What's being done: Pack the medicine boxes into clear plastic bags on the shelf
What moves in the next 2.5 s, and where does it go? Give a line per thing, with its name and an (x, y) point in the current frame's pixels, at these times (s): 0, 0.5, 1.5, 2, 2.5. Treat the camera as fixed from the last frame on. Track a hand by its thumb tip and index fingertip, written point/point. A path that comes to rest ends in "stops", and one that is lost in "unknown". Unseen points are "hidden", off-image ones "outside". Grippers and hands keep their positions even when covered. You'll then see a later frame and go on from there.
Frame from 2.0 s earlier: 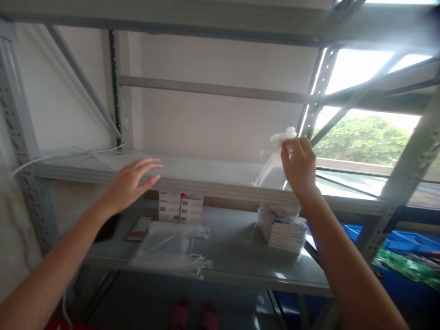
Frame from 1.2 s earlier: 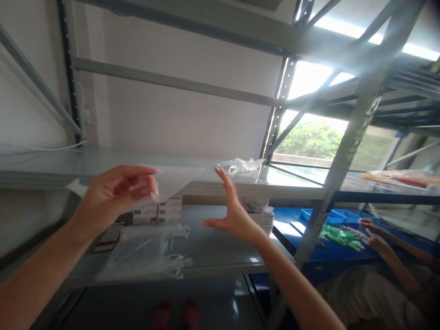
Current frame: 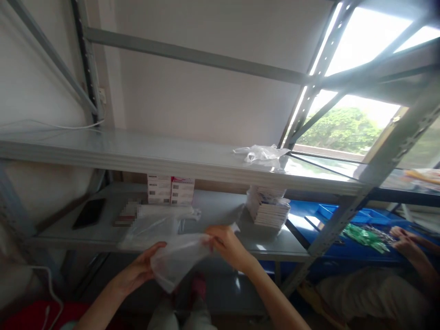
clear plastic bag: (181, 258) (163, 234) (154, 232) stops
left hand: (158, 262)/(163, 248) (148, 238)/(150, 233) (169, 236)/(175, 229) (171, 237)/(174, 228) (174, 230)/(174, 220)
right hand: (205, 236)/(201, 247) (171, 208)/(173, 211) (255, 151)/(250, 140) unknown

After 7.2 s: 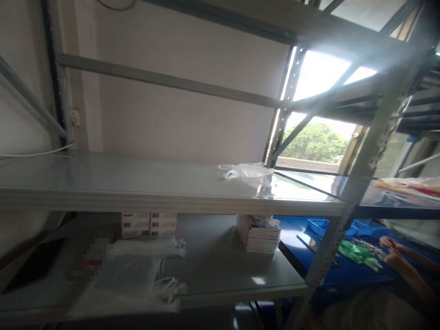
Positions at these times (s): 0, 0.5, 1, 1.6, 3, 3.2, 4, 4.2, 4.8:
stack of blue-and-white medicine boxes: (262, 237) (262, 237) (262, 237) (260, 236) (211, 252) (210, 251) (209, 254) (210, 251) (211, 247)
clear plastic bag: (263, 226) (263, 226) (263, 226) (259, 226) (211, 243) (211, 238) (211, 243) (211, 246) (210, 248)

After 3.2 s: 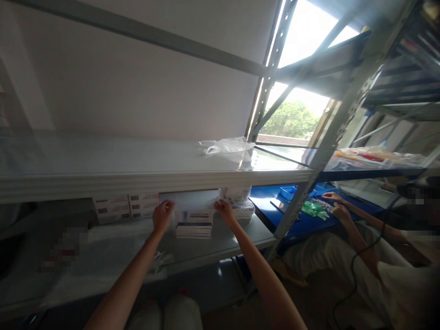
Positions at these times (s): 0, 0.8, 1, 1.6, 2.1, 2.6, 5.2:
clear plastic bag: (194, 214) (194, 218) (194, 221) (193, 222) (193, 229) (195, 233) (195, 233)
left hand: (173, 204)/(174, 207) (186, 220)/(190, 221) (184, 225)/(186, 227) (191, 232)/(196, 234) (185, 225)/(184, 211) (184, 231)/(183, 211) (189, 231)/(183, 207)
right hand: (215, 204)/(215, 206) (195, 218)/(193, 218) (200, 223)/(202, 223) (198, 234)/(197, 233) (206, 230)/(205, 212) (204, 233)/(208, 210) unknown

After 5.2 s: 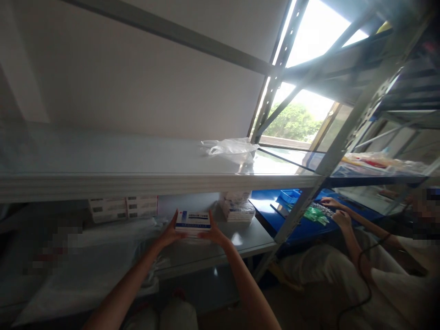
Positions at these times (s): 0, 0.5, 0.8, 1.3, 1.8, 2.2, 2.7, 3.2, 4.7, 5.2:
stack of blue-and-white medicine boxes: (193, 224) (193, 225) (196, 226) (203, 220) (201, 217) (201, 211) (199, 207) (197, 212) hidden hidden
left hand: (188, 234)/(181, 208) (185, 237)/(182, 211) (185, 240)/(184, 211) (192, 236)/(189, 211) (190, 231)/(186, 210) (188, 226)/(186, 206) (188, 220)/(183, 202) (187, 225)/(180, 204) unknown

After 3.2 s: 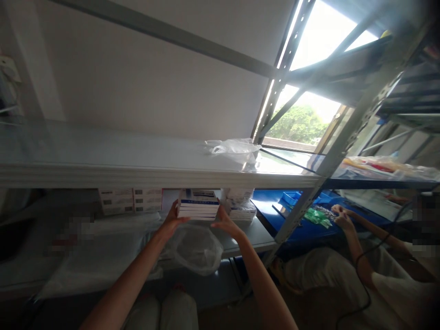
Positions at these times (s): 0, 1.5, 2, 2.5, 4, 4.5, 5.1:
stack of blue-and-white medicine boxes: (199, 206) hidden hidden (174, 199) stops
clear plastic bag: (197, 249) (197, 249) (197, 249) (197, 249) (176, 241) (180, 240) (184, 246)

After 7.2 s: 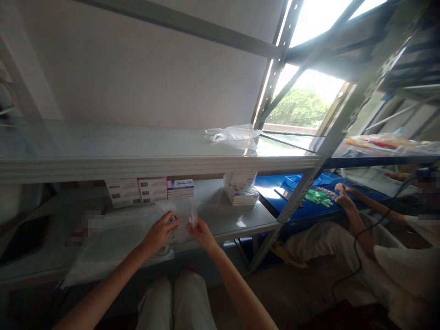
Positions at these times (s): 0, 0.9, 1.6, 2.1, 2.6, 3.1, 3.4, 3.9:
clear plastic bag: (182, 223) (177, 232) (179, 228) (171, 230) (174, 234) (172, 234) (168, 235) (137, 237)
left hand: (175, 225)/(179, 229) (139, 261)/(148, 261) (157, 219)/(150, 227) (147, 209)/(148, 211) (167, 206)/(166, 208) (151, 233)/(150, 238) (139, 235)/(143, 241) (104, 265)/(112, 265)
right hand: (186, 229)/(186, 225) (218, 227)/(218, 227) (211, 214)/(211, 200) (195, 204)/(195, 206) (167, 205)/(166, 201) (180, 193)/(175, 193) (176, 192)/(175, 194) (130, 197)/(130, 198)

